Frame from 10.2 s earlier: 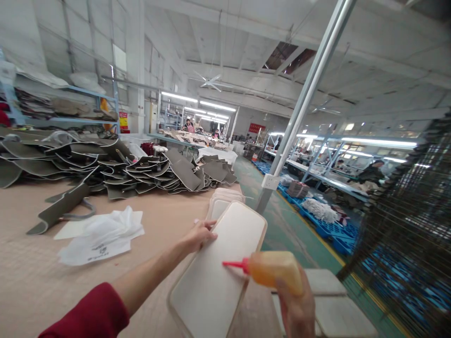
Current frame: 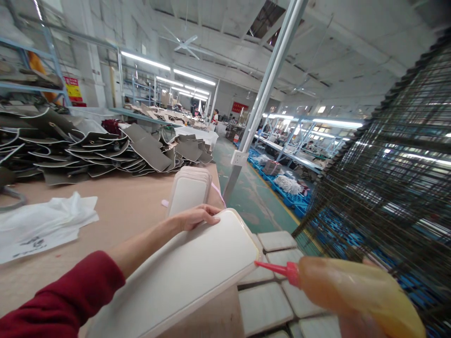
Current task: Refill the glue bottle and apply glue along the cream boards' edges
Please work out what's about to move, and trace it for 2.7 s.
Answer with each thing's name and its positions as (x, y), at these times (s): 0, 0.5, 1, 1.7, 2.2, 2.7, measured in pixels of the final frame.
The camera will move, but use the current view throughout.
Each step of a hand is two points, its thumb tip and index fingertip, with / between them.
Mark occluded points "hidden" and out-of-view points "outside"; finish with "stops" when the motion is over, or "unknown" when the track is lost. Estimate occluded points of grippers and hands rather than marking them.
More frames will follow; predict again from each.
glue bottle with red nozzle: (349, 290) (329, 270) (314, 264) hidden hidden (333, 293)
cream board with rounded corners: (180, 274) (189, 275) (194, 277) (196, 280) (204, 278) (214, 269)
left hand: (221, 225)/(229, 222) (222, 222)/(227, 217) (221, 219)/(225, 216) (221, 215)/(224, 216) (227, 211)/(227, 212) (232, 206)/(231, 207)
right hand: (349, 292)/(365, 270) (333, 276)/(340, 258) (319, 268)/(330, 257) unknown

